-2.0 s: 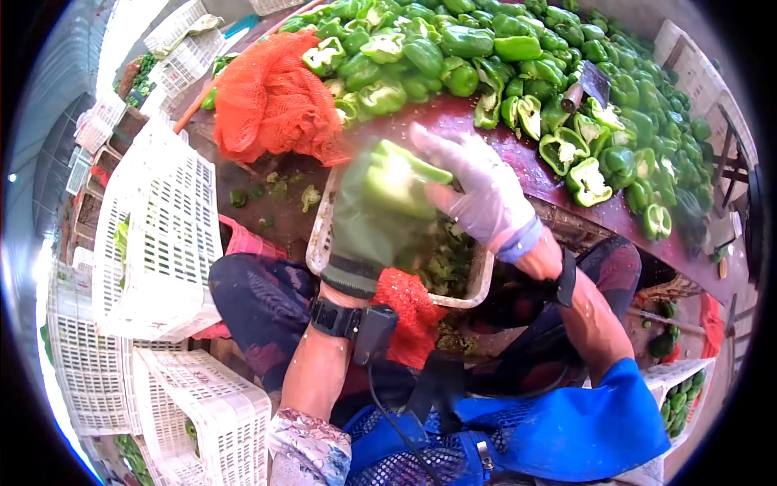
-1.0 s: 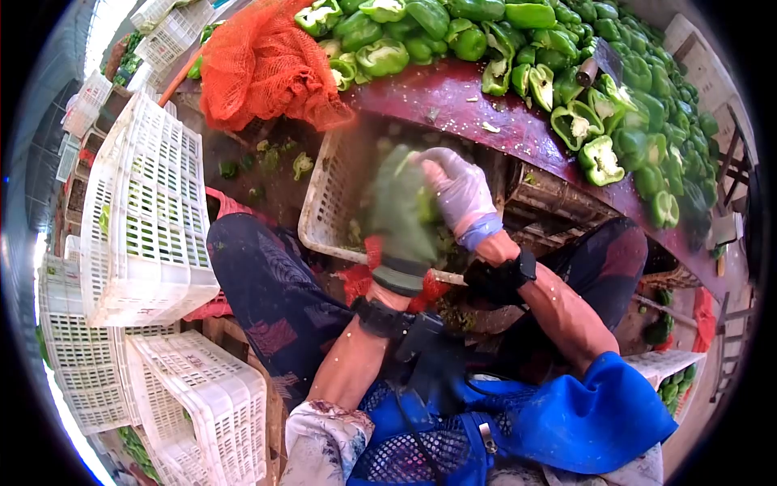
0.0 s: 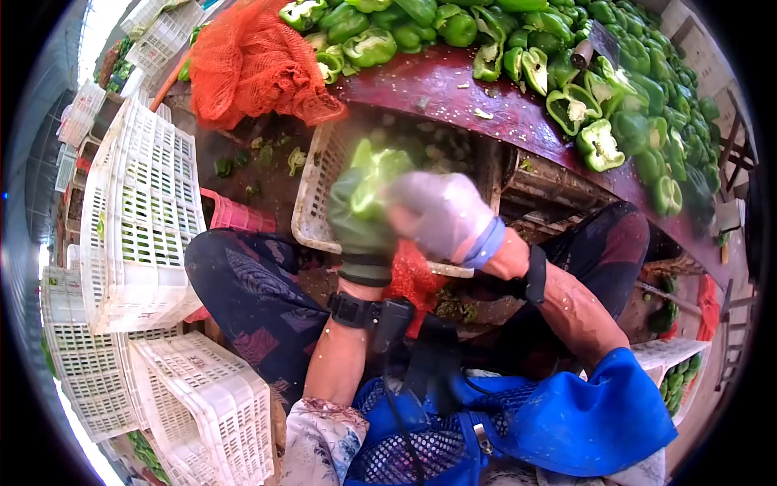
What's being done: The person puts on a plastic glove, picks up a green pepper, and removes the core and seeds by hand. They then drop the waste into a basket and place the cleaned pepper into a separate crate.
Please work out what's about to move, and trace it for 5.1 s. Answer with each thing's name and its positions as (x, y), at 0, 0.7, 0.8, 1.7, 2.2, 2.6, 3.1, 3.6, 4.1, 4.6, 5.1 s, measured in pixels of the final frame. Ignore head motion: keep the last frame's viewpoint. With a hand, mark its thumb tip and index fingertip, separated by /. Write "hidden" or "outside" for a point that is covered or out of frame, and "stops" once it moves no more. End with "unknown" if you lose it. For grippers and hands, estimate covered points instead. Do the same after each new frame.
pale green pepper half: (378, 177) (401, 158) (410, 150) (421, 101) (382, 152) (536, 192) (331, 111) hidden hidden hidden hidden
cleaver with wooden handle: (599, 45) (603, 35) (600, 32) (430, 137) (503, 42) (450, 59) (427, 78) (453, 82) (445, 81) stops
long green pepper half: (521, 5) (521, 5) (521, 5) (521, 5) (521, 5) (521, 5) (521, 5) (521, 5) outside (423, 82) (375, 214)
left hand: (355, 174)/(369, 146) (377, 163)/(395, 133) (396, 161)/(406, 130) (413, 120)/(408, 100) (366, 149)/(357, 121) (501, 189)/(515, 166) (316, 112)/(299, 81) (72, 219)/(61, 216) (373, 91)/(375, 74) (366, 45)/(429, 36) (371, 166)/(392, 136)
right hand: (401, 192)/(398, 185) (574, 48)/(586, 46) (592, 48)/(594, 44) (532, 179)/(536, 154) (532, 102)/(542, 98) (482, 115)/(494, 110) (489, 109)/(492, 104) (525, 97)/(530, 87) (529, 10)/outside (484, 97)/(460, 78) (390, 222)/(379, 183)

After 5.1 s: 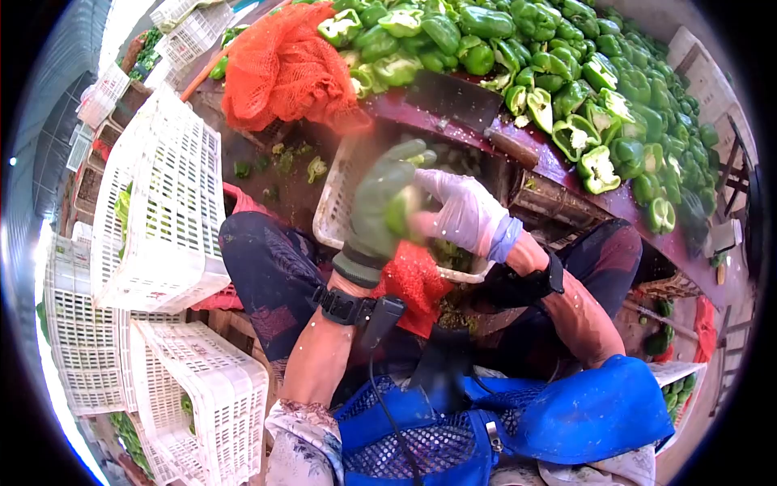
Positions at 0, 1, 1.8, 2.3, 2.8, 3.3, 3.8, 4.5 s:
long green pepper half: (402, 210) (419, 184) (409, 185) (423, 200) hidden hidden hidden hidden
green pepper half with white core: (597, 170) (597, 170) (597, 170) (597, 170) (599, 167) (447, 181) (422, 229) (407, 243)
left hand: (403, 168)/(420, 147) (419, 195)/(418, 144) (405, 193)/(405, 144) (424, 208)/(414, 174) (190, 148)/(169, 126) (406, 144)/(457, 137) (431, 200)/(440, 188) (412, 224)/(420, 201)
right hand: (414, 218)/(406, 185) (422, 191)/(424, 198) (461, 209)/(457, 195) (441, 219)/(446, 224) (580, 172)/(611, 149) (496, 206)/(491, 163) (436, 243)/(426, 197) (414, 264)/(409, 235)

